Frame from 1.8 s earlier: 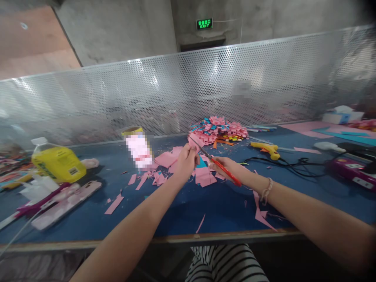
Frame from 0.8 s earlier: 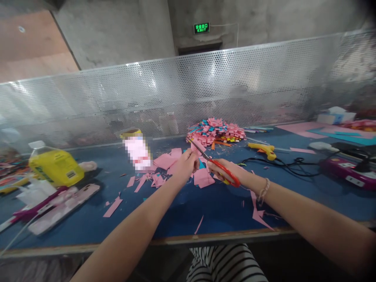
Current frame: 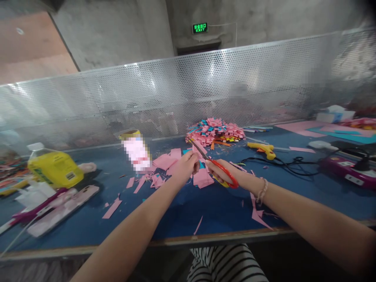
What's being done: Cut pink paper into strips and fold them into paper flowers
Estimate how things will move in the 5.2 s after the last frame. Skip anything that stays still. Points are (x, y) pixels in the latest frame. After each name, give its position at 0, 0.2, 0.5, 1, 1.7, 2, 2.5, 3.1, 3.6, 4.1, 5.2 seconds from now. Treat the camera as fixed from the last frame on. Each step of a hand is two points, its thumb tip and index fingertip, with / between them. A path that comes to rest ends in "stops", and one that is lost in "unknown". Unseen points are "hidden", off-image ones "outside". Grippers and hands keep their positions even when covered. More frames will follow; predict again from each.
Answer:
red and yellow scissors: (213, 163) (212, 163) (213, 163) (220, 158) (244, 161) stops
small pink paper square: (197, 151) (197, 152) (199, 155) (201, 158) (208, 165) (206, 164) (205, 158) (210, 157) stops
left hand: (199, 155)/(197, 161) (199, 154)/(197, 161) (201, 156)/(199, 162) (203, 159)/(201, 165) (211, 166)/(210, 171) (207, 161)/(206, 167) (203, 159)/(205, 164) (210, 162)/(210, 158) (209, 162)/(209, 156) (209, 162)/(209, 160) (204, 158)/(205, 158)
right hand: (204, 164)/(211, 174) (204, 165)/(213, 176) (205, 164)/(212, 173) (211, 156)/(216, 161) (214, 157)/(213, 160) (219, 155)/(218, 156) (208, 161)/(212, 166) (210, 160)/(215, 163) (211, 162)/(210, 158) (210, 161)/(209, 159) (213, 154)/(211, 154)

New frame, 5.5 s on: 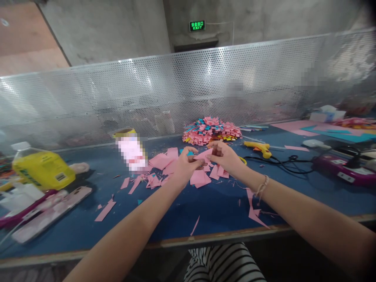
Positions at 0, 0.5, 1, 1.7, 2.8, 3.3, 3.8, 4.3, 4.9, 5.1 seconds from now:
small pink paper square: (206, 155) (210, 157) (208, 159) (209, 161) (211, 160) (215, 156) (209, 158) (212, 161) (209, 158) (211, 161)
left hand: (205, 160)/(198, 154) (210, 162)/(203, 159) (213, 164)/(209, 165) (214, 164)/(210, 167) (215, 167)/(213, 169) (216, 169)/(213, 170) (213, 166)/(210, 168) (213, 167)/(208, 169) (209, 164)/(205, 167) (210, 164)/(206, 169)
right hand: (208, 157)/(209, 148) (210, 150)/(209, 150) (207, 156)/(204, 152) (208, 156)/(206, 153) (208, 153)/(208, 155) (213, 148)/(213, 149) (207, 159)/(208, 159) (210, 153)/(210, 151) (206, 158)/(209, 161) (212, 149)/(213, 155)

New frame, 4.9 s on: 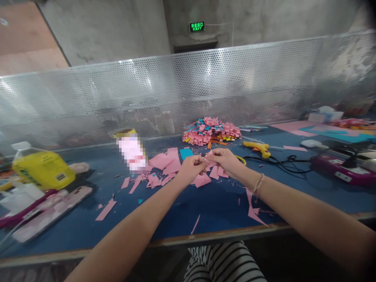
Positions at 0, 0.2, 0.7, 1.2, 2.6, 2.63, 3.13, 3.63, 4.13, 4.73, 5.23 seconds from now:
red and yellow scissors: (241, 160) (241, 160) (241, 160) (241, 160) (241, 160) (241, 160) (241, 160) (241, 160) (241, 160) (223, 163) (223, 156)
small pink paper square: (209, 157) (211, 160) (204, 156) (207, 156) (202, 154) (202, 154) (202, 156) (203, 155) (199, 156) (189, 151) (182, 148)
left hand: (209, 163)/(205, 167) (210, 164)/(206, 168) (200, 156)/(201, 161) (208, 163)/(207, 155) (199, 156)/(198, 154) (199, 156)/(198, 154) (201, 158)/(198, 154) (199, 159)/(201, 154) (199, 153)/(197, 158) (190, 153)/(189, 152) (184, 148)/(182, 151)
right hand: (206, 158)/(209, 161) (212, 149)/(213, 155) (204, 158)/(208, 160) (206, 157)/(213, 161) (209, 157)/(206, 153) (208, 158)/(206, 153) (208, 155)/(209, 155) (211, 155)/(208, 153) (207, 160)/(207, 162) (225, 165)/(229, 162) (212, 154)/(219, 155)

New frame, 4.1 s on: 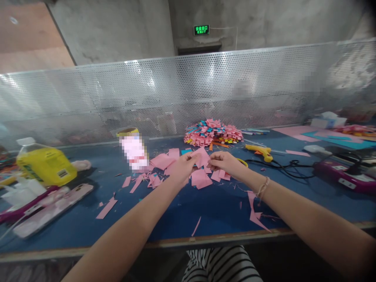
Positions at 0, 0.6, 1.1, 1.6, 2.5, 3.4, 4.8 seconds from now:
red and yellow scissors: (243, 162) (225, 166) (225, 158) (212, 162) (210, 162) (211, 163) hidden
small pink paper square: (201, 157) (191, 152) (184, 148) (187, 148) (189, 151) (191, 152) (193, 153)
left hand: (201, 154)/(199, 159) (192, 154)/(191, 153) (186, 149)/(185, 152) (188, 150)/(186, 152) (193, 150)/(190, 153) (196, 153)/(190, 156) (198, 153)/(192, 157)
right hand: (209, 162)/(209, 164) (227, 167)/(231, 165) (215, 156)/(221, 157) (208, 167)/(213, 167) (206, 165)/(208, 169) (206, 164)/(210, 169) unknown

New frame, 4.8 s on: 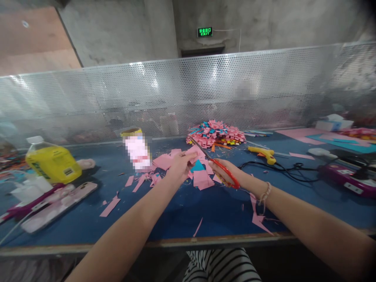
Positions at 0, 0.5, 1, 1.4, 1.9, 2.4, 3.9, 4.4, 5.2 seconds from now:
red and yellow scissors: hidden (228, 165) (247, 164) stops
small pink paper square: (195, 154) (196, 153) (205, 161) (207, 160) (208, 160) (208, 160) (205, 156) (210, 159) (207, 158)
left hand: (200, 154)/(194, 157) (197, 155)/(195, 155) (203, 162)/(203, 159) (205, 162)/(203, 157) (204, 161)/(206, 160) (208, 161)/(205, 158) (201, 156)/(199, 158) (208, 162)/(207, 161) (207, 159)/(203, 159)

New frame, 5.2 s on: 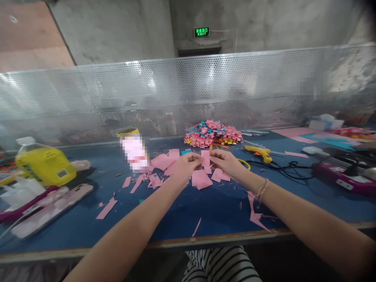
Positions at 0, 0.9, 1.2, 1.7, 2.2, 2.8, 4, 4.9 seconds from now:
small pink paper square: (205, 158) (205, 159) (206, 159) (206, 158) (206, 160) (213, 159) (209, 162) (208, 163)
right hand: (209, 159)/(208, 158) (208, 160)/(210, 162) (207, 160)/(210, 163) (211, 161)/(213, 161) (210, 162)/(210, 159) (217, 156)/(211, 154) (211, 157)/(208, 158) (211, 159)/(208, 159)

